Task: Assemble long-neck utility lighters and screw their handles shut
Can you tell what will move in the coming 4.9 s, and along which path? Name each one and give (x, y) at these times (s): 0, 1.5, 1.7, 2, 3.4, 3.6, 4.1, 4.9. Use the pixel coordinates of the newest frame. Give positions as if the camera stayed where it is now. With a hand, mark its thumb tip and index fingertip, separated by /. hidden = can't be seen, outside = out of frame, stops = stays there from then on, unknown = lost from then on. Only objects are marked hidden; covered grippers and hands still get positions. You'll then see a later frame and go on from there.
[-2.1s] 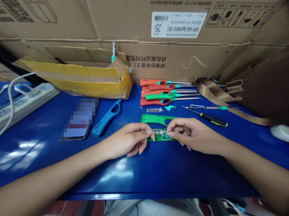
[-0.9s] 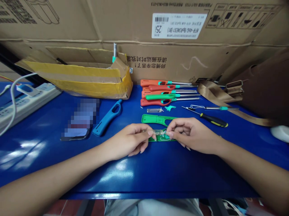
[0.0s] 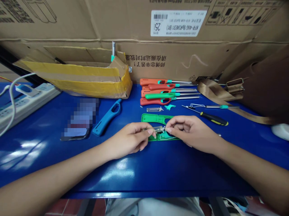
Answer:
clear fuel tank with valve: (157, 129) (157, 130) (151, 135) (149, 137) (153, 134) stops
left hand: (157, 131)/(156, 138) (156, 130)/(153, 141) (151, 136)/(147, 144) (150, 141)/(148, 143) (151, 136)/(154, 134) (150, 137)/(153, 133) (153, 140)/(163, 138) (148, 141)/(163, 139)
right hand: (164, 131)/(167, 133) (166, 130)/(166, 134) (164, 143)/(159, 128) (165, 141)/(160, 133) (169, 140)/(163, 131) (171, 136)/(162, 132) (172, 138)/(162, 134) (172, 138)/(164, 133)

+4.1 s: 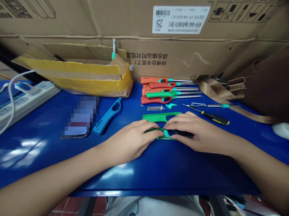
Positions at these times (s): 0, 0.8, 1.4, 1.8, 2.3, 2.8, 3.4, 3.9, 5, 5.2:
left hand: (154, 139)/(164, 136) (150, 140)/(164, 138) (150, 140)/(163, 137) (153, 140)/(160, 134) (150, 139)/(160, 133) (148, 140)/(160, 133) (148, 139)/(162, 133) (151, 136)/(162, 132) (151, 128)/(161, 116) (151, 130)/(158, 117)
right hand: (173, 137)/(164, 133) (173, 136)/(165, 132) (174, 134)/(168, 133) (174, 142)/(162, 133) (176, 136)/(170, 136) (176, 143)/(171, 140) (176, 141)/(168, 140) (179, 135)/(172, 134) (179, 113)/(180, 115) (175, 117)/(171, 112)

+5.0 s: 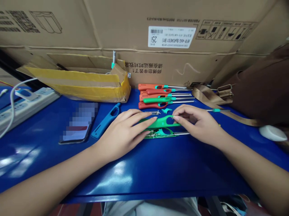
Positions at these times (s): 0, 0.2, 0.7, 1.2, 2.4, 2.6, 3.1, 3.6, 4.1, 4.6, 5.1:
green lighter body with metal neck: (162, 134) (162, 134) (159, 136) (158, 136) (161, 135) (161, 137) (162, 140) (163, 148) (160, 138) (161, 133) (160, 134)
green handle cover half: (158, 122) (158, 125) (156, 132) (155, 133) (158, 133) (158, 134) (160, 138) (159, 146) (157, 136) (157, 131) (155, 132)
left hand: (148, 132)/(156, 121) (148, 134)/(154, 122) (146, 139)/(150, 130) (145, 139)/(148, 131) (150, 137)/(148, 134) (152, 139)/(150, 137) (153, 129)/(160, 129) (159, 159)/(162, 147) (151, 145)/(157, 139) (148, 135)/(153, 130) (150, 141)/(153, 131)
right hand: (173, 117)/(174, 120) (170, 121)/(166, 116) (163, 138)/(158, 129) (163, 138)/(158, 129) (168, 138)/(167, 136) (164, 140)/(161, 133) (162, 149)/(156, 134) (164, 153)/(167, 150) (167, 138)/(172, 141) (173, 134)/(172, 131) (170, 136)/(172, 135)

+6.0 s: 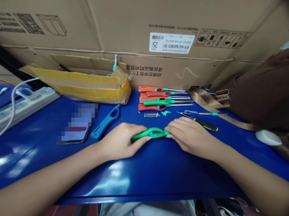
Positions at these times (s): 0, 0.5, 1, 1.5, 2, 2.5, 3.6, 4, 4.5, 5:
green lighter body with metal neck: (154, 133) (154, 137) (155, 138) (156, 139) (162, 133) (165, 136) (162, 141) (161, 141) (167, 139) (167, 138)
green handle cover half: (149, 133) (148, 136) (148, 138) (149, 138) (157, 133) (159, 134) (158, 140) (158, 140) (162, 138) (161, 137)
black and yellow screwdriver: (201, 122) (201, 122) (201, 122) (201, 122) (197, 120) (194, 118) (159, 124) (157, 124) (176, 110) (173, 116)
left hand: (150, 138)/(147, 140) (151, 140)/(148, 143) (151, 142)/(150, 143) (151, 143)/(152, 140) (148, 139)/(147, 133) (145, 139)/(146, 132) (150, 148)/(148, 140) (150, 148)/(147, 141) (153, 140)/(151, 128) (143, 118)/(143, 113)
right hand: (168, 135)/(165, 132) (169, 138)/(166, 140) (168, 139)/(166, 141) (169, 141)/(166, 142) (178, 128)/(180, 129) (188, 121)/(183, 117) (166, 127)/(159, 121) (162, 128)/(156, 121) (183, 109)/(179, 106) (181, 113)/(176, 111)

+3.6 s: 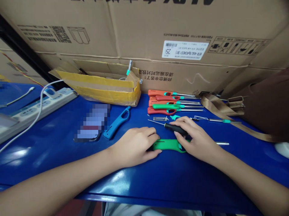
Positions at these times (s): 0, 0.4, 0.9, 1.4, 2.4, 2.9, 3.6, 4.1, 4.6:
green lighter body with metal neck: (173, 145) (172, 145) (179, 143) (179, 142) (179, 142) (179, 142) (179, 142) (183, 146) (182, 149)
green handle cover half: (168, 144) (168, 144) (173, 142) (173, 141) (173, 141) (173, 141) (173, 141) (177, 146) (178, 149)
black and yellow screwdriver: (172, 128) (170, 128) (190, 115) (187, 121) (180, 119) (181, 120) (195, 112) (210, 125) (198, 136)
left hand: (160, 151)/(157, 143) (160, 151)/(156, 144) (163, 144)/(161, 131) (156, 121)/(155, 116) (144, 111)/(146, 108) (148, 112)/(147, 109) (147, 110)/(153, 106) (166, 157)/(168, 144) (167, 162)/(172, 147)
right hand: (177, 131)/(169, 125) (172, 132)/(166, 125) (196, 114)/(192, 111) (194, 118)/(188, 116) (188, 120)/(186, 115) (188, 120)/(185, 118) (207, 110)/(204, 108) (222, 115)/(214, 119) (201, 123)/(202, 127)

